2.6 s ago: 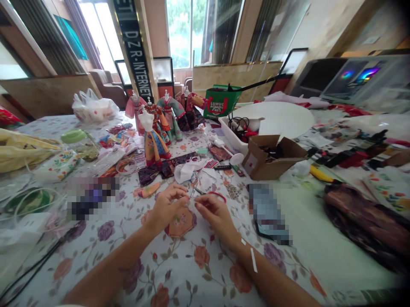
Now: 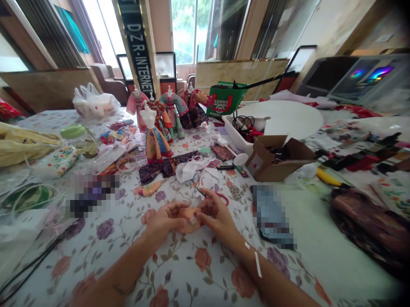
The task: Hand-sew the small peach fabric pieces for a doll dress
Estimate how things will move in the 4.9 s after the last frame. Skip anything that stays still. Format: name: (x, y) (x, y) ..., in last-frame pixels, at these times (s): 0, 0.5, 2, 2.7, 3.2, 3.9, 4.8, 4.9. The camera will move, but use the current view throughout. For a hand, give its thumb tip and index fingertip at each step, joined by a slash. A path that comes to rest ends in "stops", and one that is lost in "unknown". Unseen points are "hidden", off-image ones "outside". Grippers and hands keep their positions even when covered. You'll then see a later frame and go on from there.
long white tape strip: (258, 264) (259, 262) (257, 267) (257, 267) (255, 272) (258, 273) stops
left hand: (190, 220)/(188, 206) (186, 210)/(189, 205) (190, 216)/(198, 213) (189, 213)/(198, 213) (189, 214)/(197, 212) (186, 211)/(194, 210) (188, 215)/(191, 215) (188, 215)/(191, 215)
right hand: (196, 212)/(200, 190) (197, 210)/(201, 194) (193, 211)/(196, 217) (193, 211)/(196, 217) (194, 211)/(196, 217) (197, 210)/(193, 213) (193, 215)/(192, 217) (193, 215)/(192, 217)

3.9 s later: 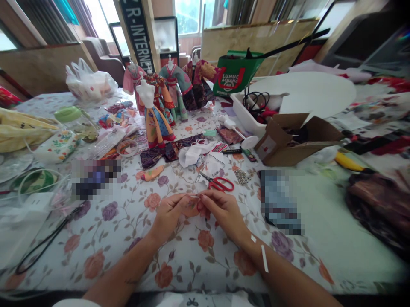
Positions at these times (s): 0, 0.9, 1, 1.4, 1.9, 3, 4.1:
long white tape strip: (265, 258) (265, 260) (264, 260) (264, 260) (268, 255) (267, 257) (267, 250)
left hand: (190, 196)/(198, 195) (191, 200)/(195, 200) (191, 200)/(195, 200) (191, 200)/(196, 200) (190, 200)/(193, 199) (192, 201)/(195, 200) (188, 196)/(186, 194)

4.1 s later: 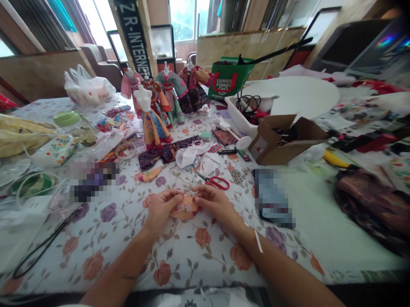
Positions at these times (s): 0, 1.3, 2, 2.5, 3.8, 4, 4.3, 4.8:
long white tape strip: (259, 242) (218, 220) (179, 201) (188, 199) (185, 209) (189, 200) stops
left hand: (185, 195)/(183, 193) (220, 224)/(217, 227) (172, 199)/(174, 206) (183, 195)/(188, 199) (189, 202)/(189, 195) (190, 202)/(193, 197) (191, 206)/(195, 204) (191, 207)/(196, 206)
right hand: (194, 198)/(191, 191) (195, 164)/(191, 162) (196, 194)/(192, 197) (195, 198)/(194, 202) (199, 193)/(200, 199) (195, 198)/(196, 203) stops

